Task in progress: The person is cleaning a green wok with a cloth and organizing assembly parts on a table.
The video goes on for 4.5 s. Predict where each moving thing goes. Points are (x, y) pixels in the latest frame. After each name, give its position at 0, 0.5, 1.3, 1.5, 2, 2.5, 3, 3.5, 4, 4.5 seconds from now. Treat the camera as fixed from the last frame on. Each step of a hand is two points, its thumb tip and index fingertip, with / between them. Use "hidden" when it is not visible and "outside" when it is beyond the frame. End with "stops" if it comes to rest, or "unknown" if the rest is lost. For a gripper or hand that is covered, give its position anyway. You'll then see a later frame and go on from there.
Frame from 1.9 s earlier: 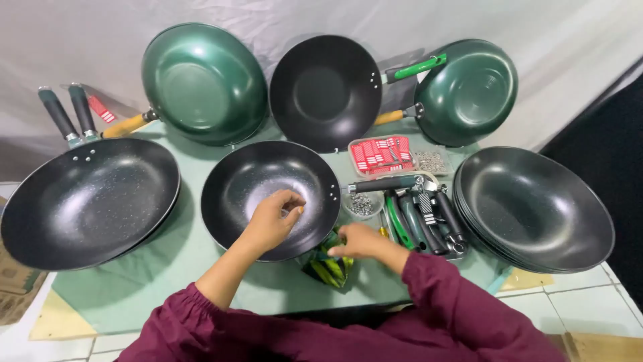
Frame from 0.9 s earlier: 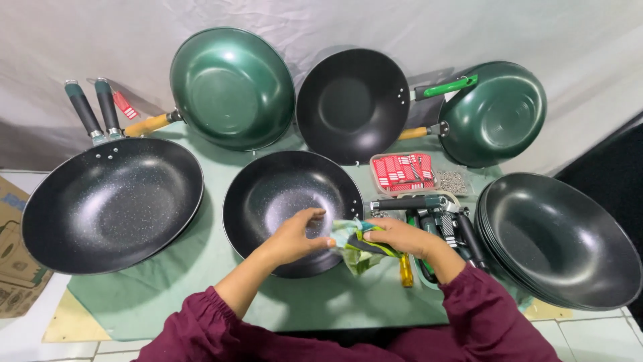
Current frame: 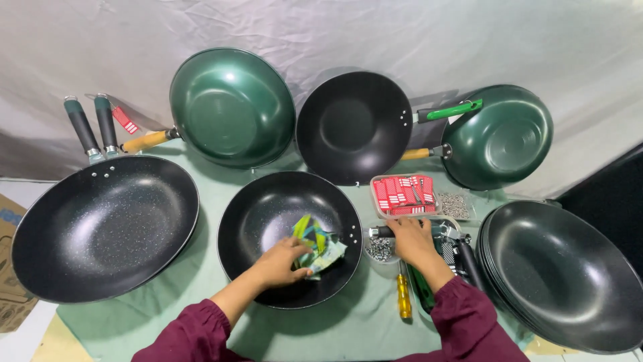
green and yellow patterned cloth: (318, 246) (323, 206) (299, 259) (323, 259) (322, 215) (280, 236) (321, 259) (315, 207) (264, 230) (327, 259)
left hand: (309, 272)/(312, 252) (316, 242)/(331, 216) (281, 291)/(291, 263) (306, 286)/(319, 268) (319, 218)/(321, 214) (279, 249)/(275, 238) (331, 280)/(321, 262) (317, 223)/(321, 204) (270, 233)/(268, 231) (326, 281)/(333, 257)
right hand: (402, 241)/(388, 224) (403, 230)/(386, 225) (399, 235)/(387, 226) (398, 236)/(387, 226) (401, 230)/(387, 226) stops

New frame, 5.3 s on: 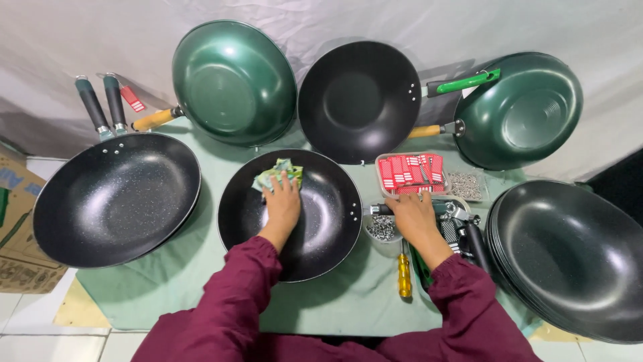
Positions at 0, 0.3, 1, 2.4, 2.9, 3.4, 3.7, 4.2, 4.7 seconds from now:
green and yellow patterned cloth: (279, 177) (261, 207) (332, 203) (329, 211) (288, 182) (267, 235) (307, 228) (298, 192) (289, 240)
left hand: (292, 190)/(295, 179) (277, 219)/(274, 210) (327, 223)/(338, 206) (321, 238)/(338, 215) (293, 202)/(300, 183) (279, 248)/(275, 244) (308, 247)/(316, 233) (302, 212)/(310, 194) (297, 258)/(288, 248)

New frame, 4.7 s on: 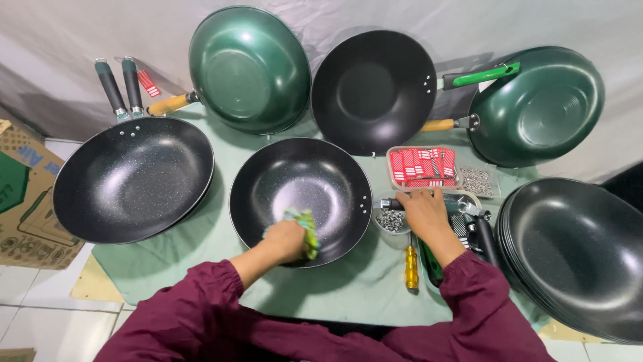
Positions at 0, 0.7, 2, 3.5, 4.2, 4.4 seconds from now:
green and yellow patterned cloth: (298, 230) (325, 158) (337, 188) (320, 169) (291, 227) (321, 216)
left hand: (306, 249)/(297, 239) (329, 172)/(335, 163) (337, 206)/(347, 190) (325, 190)/(327, 170) (296, 238)/(295, 232) (320, 236)/(329, 220)

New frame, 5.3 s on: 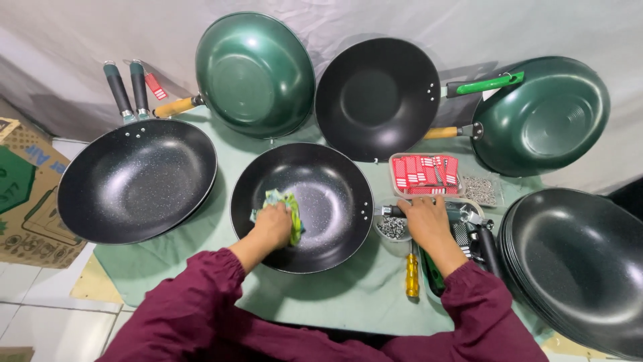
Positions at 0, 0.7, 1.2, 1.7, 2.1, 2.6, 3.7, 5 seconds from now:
green and yellow patterned cloth: (282, 212) (340, 180) (281, 162) (294, 239) (342, 209) (295, 184) (313, 172) (356, 169)
left hand: (292, 212)/(283, 212) (328, 203)/(348, 182) (289, 177)/(291, 168) (296, 259)/(293, 247) (344, 234)/(353, 211) (302, 199)/(307, 184) (318, 189)/(323, 177) (352, 192)/(368, 173)

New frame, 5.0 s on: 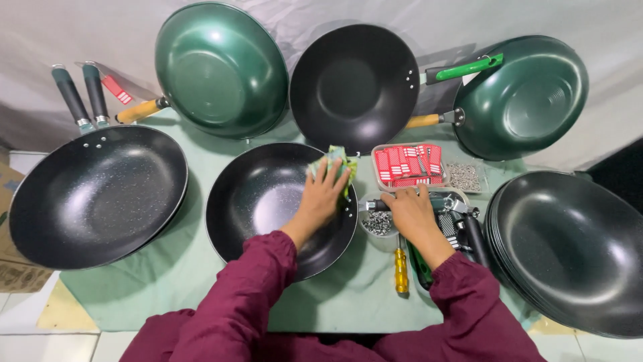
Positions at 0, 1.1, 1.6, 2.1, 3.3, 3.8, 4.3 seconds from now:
green and yellow patterned cloth: (335, 166) (213, 204) (233, 248) (334, 254) (279, 147) (227, 180) (221, 236)
left hand: (332, 190)/(348, 169) (217, 206)/(211, 191) (232, 252)/(225, 249) (333, 258)/(324, 245) (276, 142)/(278, 140) (216, 184)/(214, 177) (215, 239)/(213, 242)

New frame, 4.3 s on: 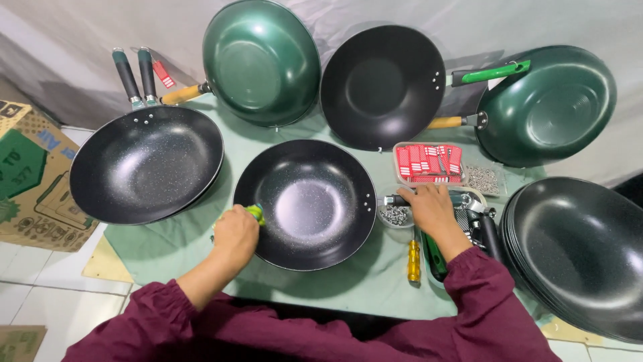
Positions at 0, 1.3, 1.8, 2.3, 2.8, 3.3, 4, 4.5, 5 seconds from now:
green and yellow patterned cloth: (249, 215) (282, 204) (312, 235) (377, 202) (379, 202) (396, 205) (460, 203) (412, 208) (453, 209)
left hand: (244, 217)/(241, 220) (282, 211)/(285, 205) (306, 251)/(315, 242) (375, 217)/(381, 200) (378, 217)/(381, 205) (398, 218)/(403, 204) (458, 208)/(466, 198) (405, 211)/(412, 198) (448, 212)/(456, 201)
right hand: (412, 206)/(400, 192) (414, 207)/(401, 193) (449, 208)/(441, 197) (451, 203)/(442, 195) (449, 214)/(449, 196) (452, 212)/(450, 195) (477, 212)/(473, 197) (472, 209)/(474, 197) (472, 209)/(473, 200)

